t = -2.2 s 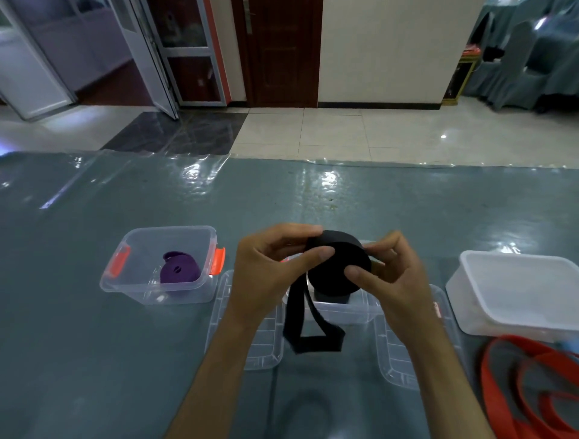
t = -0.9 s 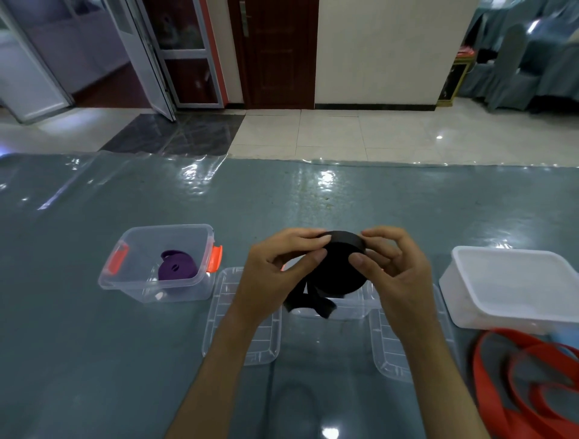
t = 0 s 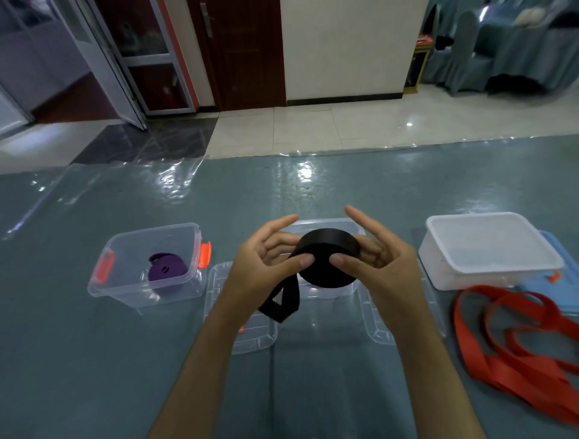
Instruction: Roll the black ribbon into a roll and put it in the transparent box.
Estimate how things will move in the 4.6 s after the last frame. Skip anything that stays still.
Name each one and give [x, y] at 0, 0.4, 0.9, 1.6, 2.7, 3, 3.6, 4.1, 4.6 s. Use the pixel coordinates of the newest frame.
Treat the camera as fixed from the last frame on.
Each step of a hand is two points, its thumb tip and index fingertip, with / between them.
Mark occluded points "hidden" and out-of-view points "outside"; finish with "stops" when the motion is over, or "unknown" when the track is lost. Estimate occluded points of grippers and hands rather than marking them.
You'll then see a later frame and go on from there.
black ribbon: [326, 259] [333, 278] [332, 289] [347, 264] [338, 288] [333, 295] [328, 283] [334, 269] [343, 264]
left hand: [310, 257]/[303, 221] [323, 272]/[321, 252] [323, 278]/[317, 242] [289, 331]/[290, 313] [316, 290]/[318, 269] [323, 289]/[320, 255] [314, 264]/[314, 249] [312, 266]/[310, 250] [325, 264]/[322, 238]
right hand: [333, 257]/[348, 207] [342, 269]/[340, 229] [330, 283]/[334, 259] [356, 254]/[364, 233] [337, 287]/[342, 246] [346, 284]/[341, 256] [344, 282]/[351, 254] [344, 270]/[350, 244] [347, 250]/[355, 238]

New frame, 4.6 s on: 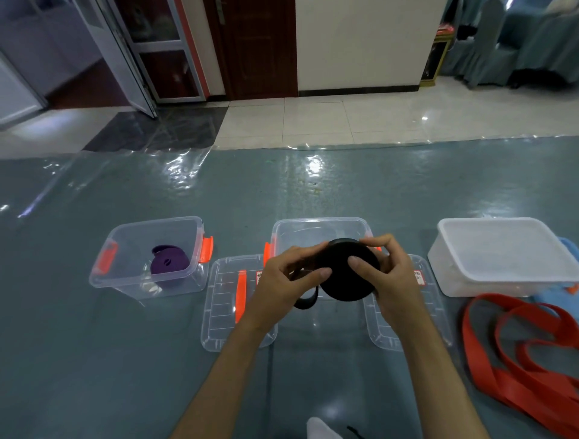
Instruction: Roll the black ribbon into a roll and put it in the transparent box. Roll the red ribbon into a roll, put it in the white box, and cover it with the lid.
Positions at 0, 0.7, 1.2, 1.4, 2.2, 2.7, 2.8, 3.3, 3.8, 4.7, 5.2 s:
black ribbon: [346, 270] [345, 290] [350, 297] [345, 286] [323, 253] [319, 264] stops
left hand: [327, 269]/[325, 241] [308, 274]/[308, 281] [330, 292]/[318, 277] [324, 282]/[316, 270] [313, 244]/[310, 237] [307, 256]/[305, 252] [308, 256]/[305, 253] [304, 255]/[304, 251] [290, 332]/[293, 325] [449, 398]/[443, 381] [515, 408]/[494, 376]
right hand: [351, 256]/[360, 242] [355, 282]/[360, 259] [373, 282]/[376, 286] [369, 271]/[371, 262] [333, 246]/[332, 246] [326, 262]/[326, 263] [326, 260]/[325, 262] [341, 258]/[340, 249] [371, 358]/[371, 345] [544, 425]/[538, 408] outside

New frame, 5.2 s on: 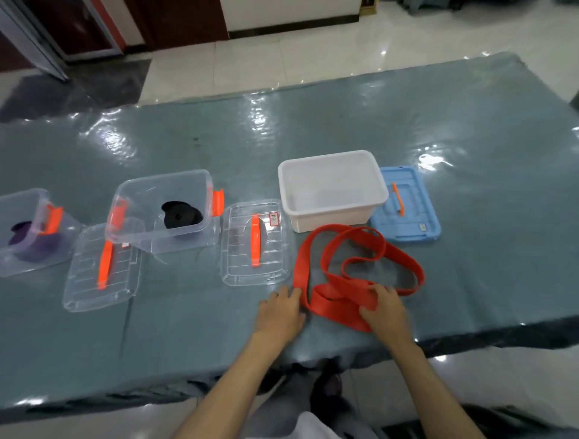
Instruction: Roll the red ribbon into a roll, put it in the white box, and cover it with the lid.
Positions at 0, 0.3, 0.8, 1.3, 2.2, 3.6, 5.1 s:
red ribbon: [355, 276] [349, 272] [356, 265] [357, 265] [350, 258] [333, 196] [332, 157]
left hand: [303, 314]/[298, 292] [320, 309]/[323, 284] [332, 270]/[333, 250] [350, 256]/[357, 223] [336, 244]/[331, 218] [348, 185]/[335, 157] [335, 128]/[331, 112]
right hand: [364, 312]/[370, 294] [368, 265]/[374, 264] [393, 228]/[384, 242] [377, 230]/[378, 230] [372, 210]/[374, 203] [349, 179]/[341, 181] [347, 137]/[348, 125]

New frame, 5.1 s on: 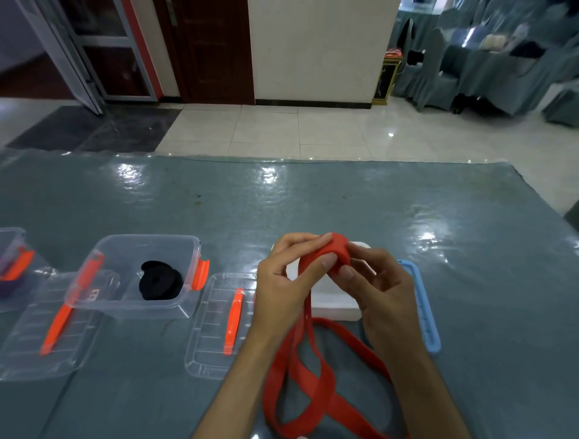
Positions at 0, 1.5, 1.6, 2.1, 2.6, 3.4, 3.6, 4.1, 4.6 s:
red ribbon: [327, 258] [357, 259] [350, 259] [348, 267] [348, 263] [361, 260] [344, 271] [354, 266] [346, 255]
left hand: [330, 254]/[329, 233] [346, 265]/[345, 239] [341, 254]/[342, 229] [343, 265]/[336, 240] [336, 268]/[330, 245] [345, 273]/[339, 241] [335, 262]/[329, 236] [344, 276]/[335, 247] [331, 262]/[329, 232]
right hand: [342, 267]/[345, 246] [370, 259]/[376, 237] [361, 265]/[372, 253] [363, 278]/[374, 268] [365, 270]/[377, 240] [379, 268]/[387, 244] [363, 279]/[385, 273] [381, 267]/[389, 249] [364, 261]/[378, 242]

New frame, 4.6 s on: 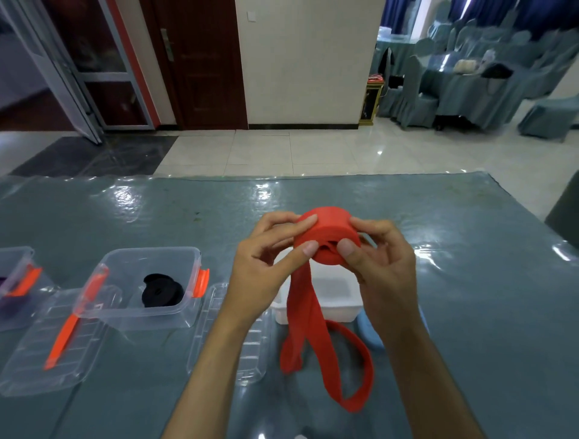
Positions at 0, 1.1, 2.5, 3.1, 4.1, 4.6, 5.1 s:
red ribbon: [327, 237] [352, 153] [357, 175] [356, 193] [349, 211] [342, 216] [345, 221]
left hand: [315, 244]/[312, 220] [326, 148]/[321, 127] [339, 177]/[337, 140] [341, 173]/[335, 156] [334, 207]/[328, 180] [336, 199]/[329, 177] [342, 212]/[337, 186]
right hand: [340, 239]/[352, 226] [371, 135]/[391, 108] [385, 162]/[386, 150] [369, 185]/[388, 162] [374, 211]/[383, 202] [358, 218]/[375, 198] [348, 203]/[357, 181]

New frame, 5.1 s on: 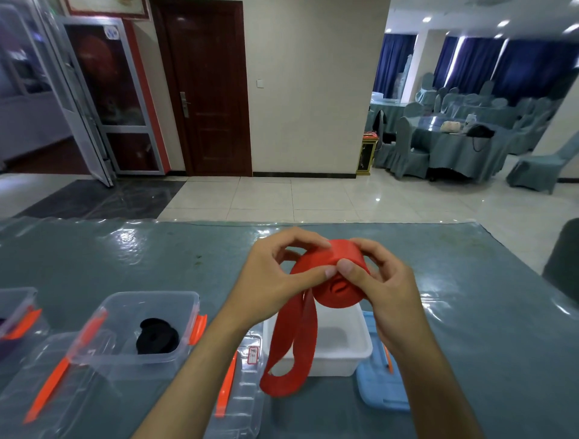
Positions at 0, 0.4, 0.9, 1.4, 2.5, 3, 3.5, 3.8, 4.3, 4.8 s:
red ribbon: [335, 274] [337, 267] [342, 269] [335, 280] [326, 287] [334, 296] [341, 280] [354, 279] [354, 284] [337, 288]
left hand: [332, 266]/[327, 243] [326, 263]/[325, 239] [329, 258]/[329, 237] [322, 275]/[317, 252] [317, 272]/[317, 248] [322, 290]/[325, 262] [276, 312]/[276, 306] [263, 307]/[265, 307] [245, 290]/[262, 299] [316, 279]/[316, 252]
right hand: [336, 259]/[345, 239] [354, 258]/[356, 234] [354, 269]/[368, 248] [348, 281]/[369, 263] [341, 286]/[362, 272] [340, 293]/[354, 247] [353, 270]/[364, 243] [367, 268]/[377, 245] [365, 276]/[377, 256] [342, 282]/[348, 252]

